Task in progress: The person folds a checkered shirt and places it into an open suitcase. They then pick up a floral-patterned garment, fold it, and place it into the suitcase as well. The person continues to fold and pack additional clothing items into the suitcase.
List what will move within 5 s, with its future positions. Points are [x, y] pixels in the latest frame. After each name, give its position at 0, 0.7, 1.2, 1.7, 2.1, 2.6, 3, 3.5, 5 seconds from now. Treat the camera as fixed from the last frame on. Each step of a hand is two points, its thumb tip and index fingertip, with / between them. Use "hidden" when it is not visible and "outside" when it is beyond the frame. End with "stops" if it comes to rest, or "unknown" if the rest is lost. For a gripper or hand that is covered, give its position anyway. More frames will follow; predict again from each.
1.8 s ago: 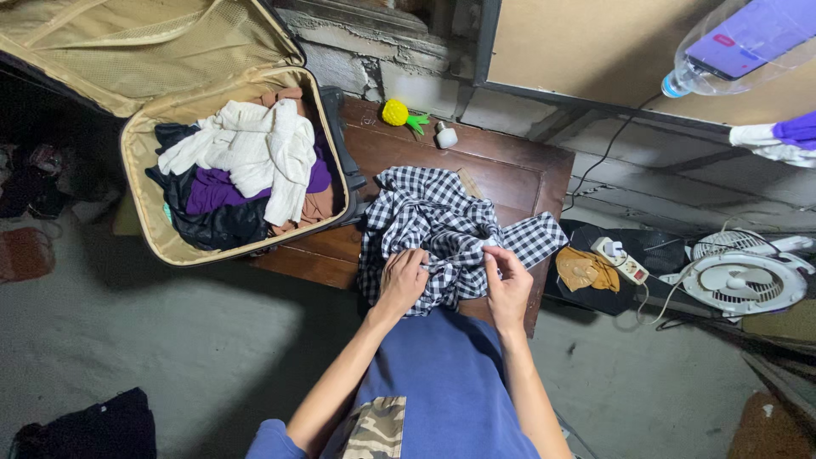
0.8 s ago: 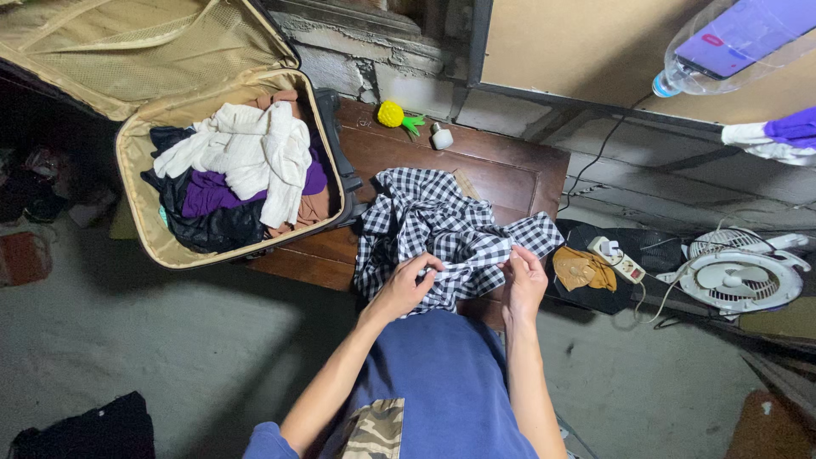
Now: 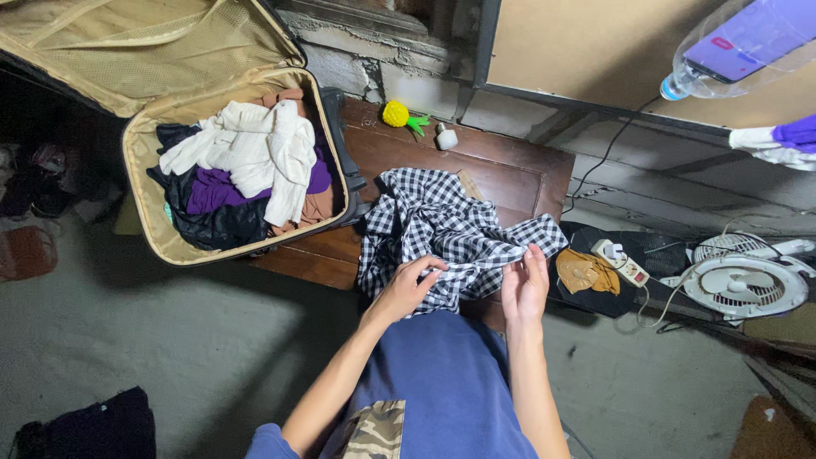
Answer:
left hand: [438, 273]/[444, 268] [439, 271]/[444, 267] [443, 265]/[450, 260] [447, 261]/[449, 257] [456, 263]/[452, 257] [448, 254]/[450, 248] [444, 244]/[445, 237] [453, 247]/[453, 236] [459, 258]/[459, 246]
right hand: [529, 253]/[532, 245] [531, 253]/[533, 247] [510, 251]/[514, 243] [487, 255]/[497, 240] [478, 255]/[488, 238] [486, 251]/[502, 230] [491, 238]/[489, 226] [479, 237]/[479, 230] [467, 258]/[470, 252]

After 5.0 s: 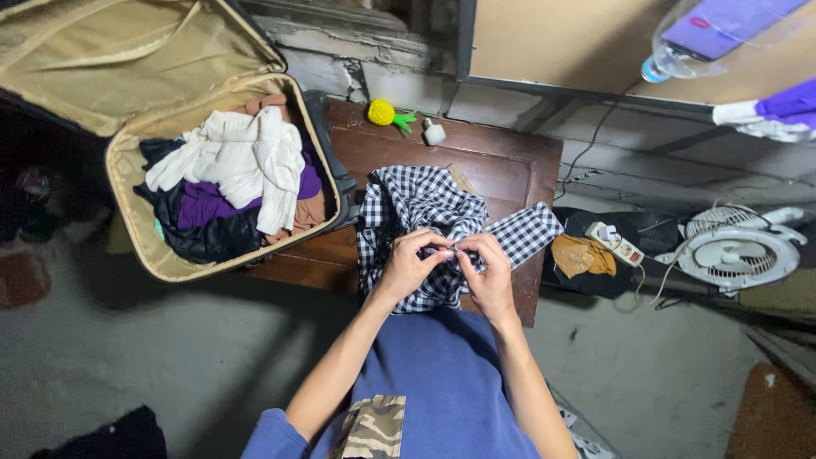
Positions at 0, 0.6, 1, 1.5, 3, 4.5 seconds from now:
black and white checkered shirt: [436, 224] [447, 236] [438, 248] [427, 251] [450, 231] [450, 231]
left hand: [450, 254]/[449, 242] [453, 268]/[450, 268] [447, 291]/[440, 289] [427, 303]/[422, 299] [441, 259]/[446, 253] [449, 260]/[456, 257]
right hand: [458, 253]/[461, 247] [455, 280]/[464, 272] [452, 302]/[457, 299] [438, 305]/[444, 303] [551, 280]/[545, 252] [524, 275]/[535, 266]

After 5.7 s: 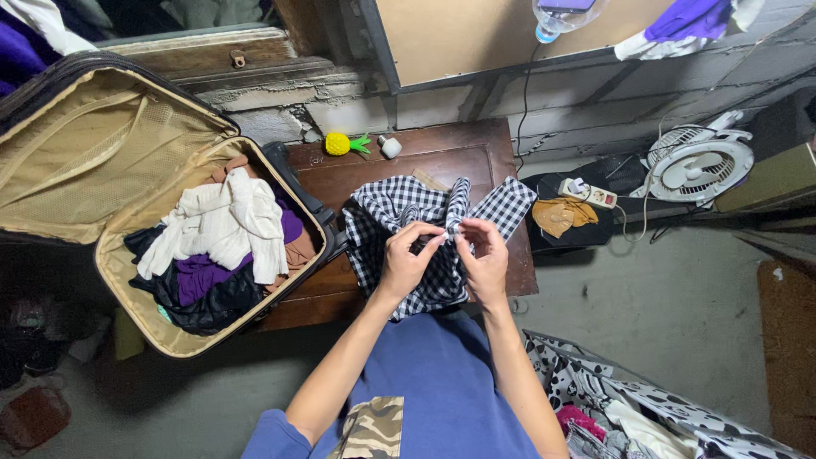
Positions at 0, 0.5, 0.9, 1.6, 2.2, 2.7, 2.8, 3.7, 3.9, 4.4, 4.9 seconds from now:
left hand: [442, 238]/[440, 232] [443, 239]/[439, 234] [442, 240]/[438, 227] [438, 244]/[444, 235] [442, 248]/[437, 246] [442, 252]/[436, 249] [443, 254]/[435, 251] [435, 269]/[426, 258] [420, 261]/[425, 251] [406, 251]/[399, 245] [394, 254]/[393, 247]
right hand: [457, 238]/[464, 222] [453, 242]/[457, 229] [453, 241]/[456, 231] [445, 253]/[452, 242] [449, 253]/[453, 246] [452, 253]/[456, 249] [452, 253]/[455, 249] [456, 251]/[447, 237] [488, 243]/[485, 228] [512, 236]/[522, 219] [525, 230]/[527, 218]

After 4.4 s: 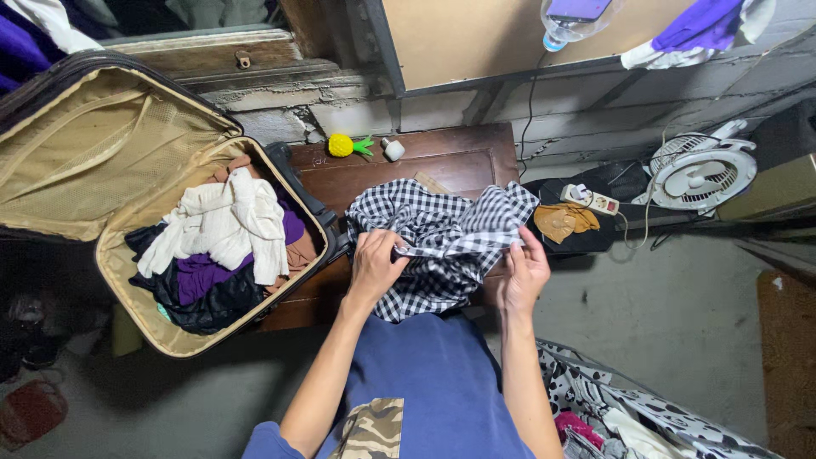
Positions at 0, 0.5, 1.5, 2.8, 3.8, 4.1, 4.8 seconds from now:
left hand: [407, 253]/[400, 247] [395, 257]/[394, 249] [409, 261]/[403, 259] [427, 271]/[422, 273] [428, 259]/[431, 249] [430, 248]/[421, 245] [442, 234]/[440, 226]
right hand: [513, 241]/[523, 223] [526, 235]/[528, 222] [482, 227]/[486, 221] [510, 241]/[515, 239] [515, 238]/[524, 233] [505, 239]/[521, 228] [454, 239]/[463, 226]

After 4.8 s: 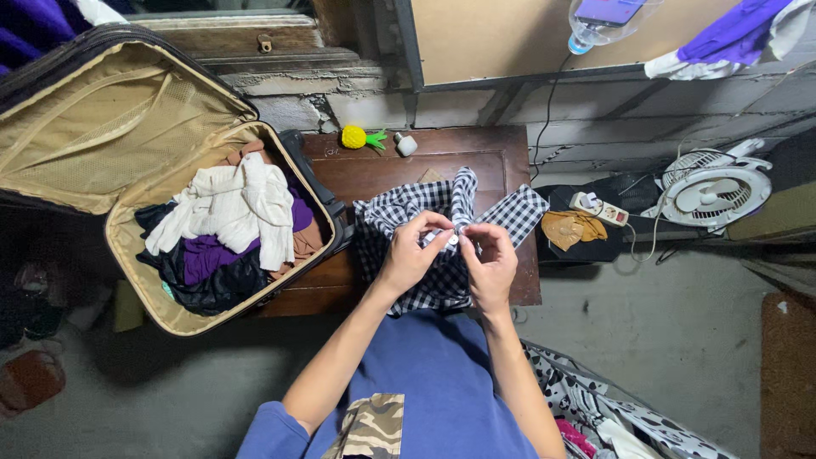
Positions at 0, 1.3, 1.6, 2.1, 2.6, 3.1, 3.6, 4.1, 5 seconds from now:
black and white checkered shirt: [439, 229] [437, 225] [438, 226] [437, 227] [437, 226] [437, 226] [435, 230] [434, 235] [429, 243]
left hand: [450, 234]/[449, 226] [454, 245]/[453, 234] [453, 248]/[456, 230] [452, 253]/[451, 244] [449, 252]/[442, 245] [449, 258]/[441, 251] [445, 261]/[443, 252] [433, 264]/[430, 243] [416, 271]/[410, 245]
right hand: [462, 240]/[472, 228] [464, 245]/[473, 238] [463, 250]/[469, 241] [461, 254]/[468, 247] [454, 259]/[461, 248] [458, 256]/[462, 251] [457, 258]/[460, 252] [452, 266]/[453, 259] [473, 271]/[466, 237]

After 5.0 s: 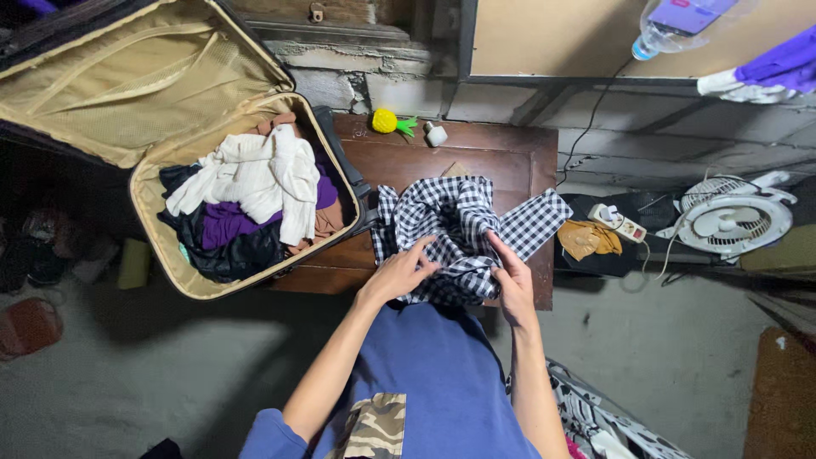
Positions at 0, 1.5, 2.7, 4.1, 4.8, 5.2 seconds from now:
black and white checkered shirt: [453, 238] [432, 236] [408, 449] [199, 433] [233, 223] [239, 201]
left hand: [437, 265]/[433, 238] [402, 259]/[403, 248] [422, 407]/[421, 404] [173, 408]/[175, 382] [201, 283]/[186, 257] [217, 240]/[189, 208]
right hand: [494, 272]/[491, 237] [453, 295]/[481, 260] outside outside/[219, 454] [281, 271]/[301, 249] [284, 242]/[290, 229]

